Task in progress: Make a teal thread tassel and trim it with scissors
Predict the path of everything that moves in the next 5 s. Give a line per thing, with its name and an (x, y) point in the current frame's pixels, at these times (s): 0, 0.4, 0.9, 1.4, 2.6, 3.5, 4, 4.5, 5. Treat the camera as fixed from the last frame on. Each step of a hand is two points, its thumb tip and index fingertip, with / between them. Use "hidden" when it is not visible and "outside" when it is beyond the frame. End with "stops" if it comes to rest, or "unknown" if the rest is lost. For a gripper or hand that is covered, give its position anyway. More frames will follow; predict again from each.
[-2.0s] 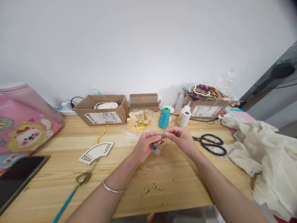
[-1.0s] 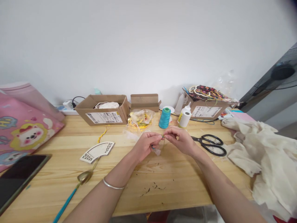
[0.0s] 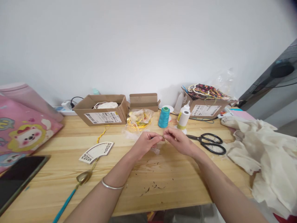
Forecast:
right hand: (165, 135)/(167, 139) (165, 134)/(167, 138) (164, 134)/(166, 137) (163, 136)/(162, 135) (165, 136)/(164, 138) (165, 137)/(164, 138) (165, 137)/(161, 134) (165, 134)/(165, 134) (168, 133)/(168, 135)

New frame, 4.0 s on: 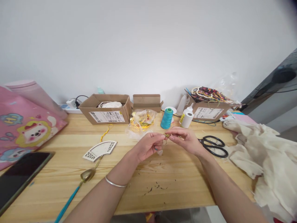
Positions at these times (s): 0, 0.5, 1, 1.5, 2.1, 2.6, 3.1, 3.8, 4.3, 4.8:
left hand: (165, 137)/(164, 142) (165, 136)/(164, 141) (165, 135)/(166, 140) (167, 136)/(168, 140) (168, 138)/(169, 141) (166, 136)/(168, 140) (165, 135)/(166, 139) (166, 134)/(167, 136) (166, 136)/(168, 138) (166, 137)/(168, 143)
right hand: (169, 137)/(165, 135) (169, 135)/(168, 135) (172, 134)/(171, 135) (171, 132)/(169, 130) (170, 136)/(168, 138) (170, 134)/(169, 135) (168, 138)/(166, 137) (168, 135)/(167, 136) (169, 136)/(168, 139) (168, 136)/(169, 138)

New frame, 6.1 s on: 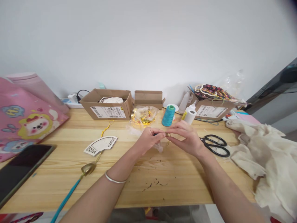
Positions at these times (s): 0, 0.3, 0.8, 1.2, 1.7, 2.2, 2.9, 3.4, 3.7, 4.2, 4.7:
left hand: (166, 134)/(167, 139) (167, 135)/(168, 140) (168, 134)/(171, 133) (169, 135)/(171, 136) (169, 135)/(170, 137) (169, 138)/(170, 139) (168, 137)/(169, 140) stops
right hand: (169, 137)/(165, 134) (169, 136)/(166, 136) (169, 132)/(169, 133) (169, 132)/(168, 135) (170, 133)/(168, 134) (170, 136)/(169, 137) (173, 136)/(171, 135) (172, 136)/(172, 138) stops

